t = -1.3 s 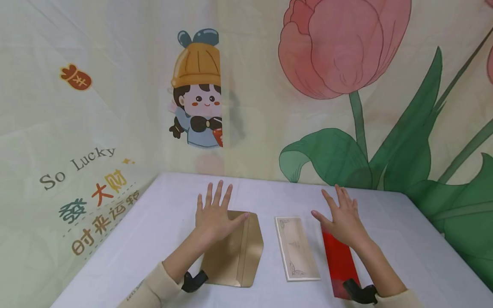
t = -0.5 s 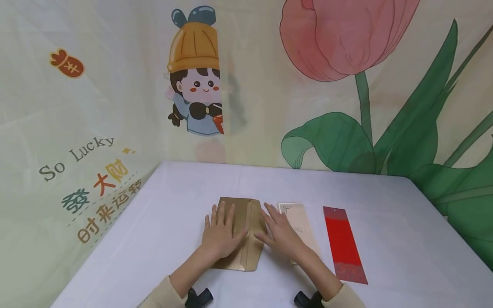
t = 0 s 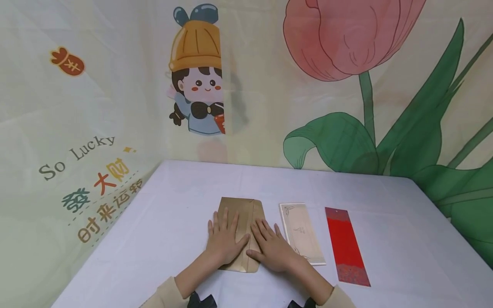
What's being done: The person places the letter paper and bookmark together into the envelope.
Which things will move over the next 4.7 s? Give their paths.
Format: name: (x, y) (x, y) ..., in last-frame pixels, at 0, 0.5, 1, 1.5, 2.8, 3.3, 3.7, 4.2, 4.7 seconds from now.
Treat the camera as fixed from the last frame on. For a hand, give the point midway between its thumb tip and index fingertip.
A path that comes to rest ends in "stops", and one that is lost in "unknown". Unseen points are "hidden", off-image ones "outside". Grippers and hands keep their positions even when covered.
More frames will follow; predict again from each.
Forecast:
cream letter paper: (301, 233) (301, 233) (301, 233) (301, 233) (301, 233) (301, 233) (298, 229) (295, 241) (278, 224)
left hand: (242, 225) (239, 222) (239, 221) (240, 214) stops

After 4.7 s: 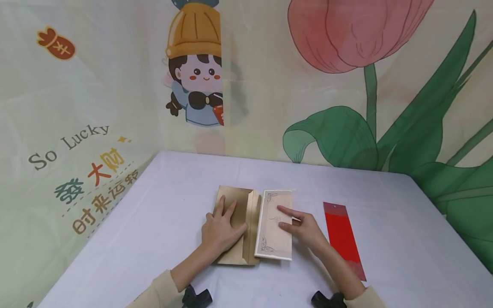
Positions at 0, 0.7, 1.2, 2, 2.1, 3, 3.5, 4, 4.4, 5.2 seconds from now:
cream letter paper: (275, 224) (256, 231) (251, 231) (247, 230) (247, 230) hidden hidden hidden hidden hidden
right hand: (277, 217) (254, 221) (248, 223) (248, 230) (248, 229) (244, 230) (254, 222) unknown

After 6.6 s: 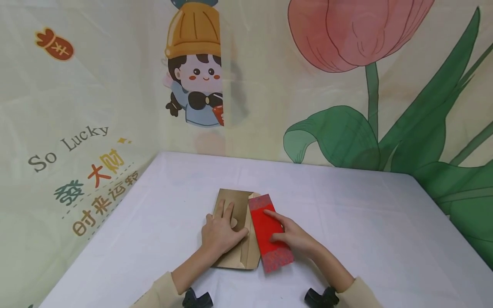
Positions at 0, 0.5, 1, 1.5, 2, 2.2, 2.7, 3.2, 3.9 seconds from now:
red bookmark: (270, 233) (263, 229) (256, 229) (252, 232) (251, 231) (251, 231) (248, 231) (247, 231) hidden
right hand: (265, 225) (259, 222) (254, 222) (252, 229) (249, 229) (255, 229) (251, 230) (248, 230) (244, 231)

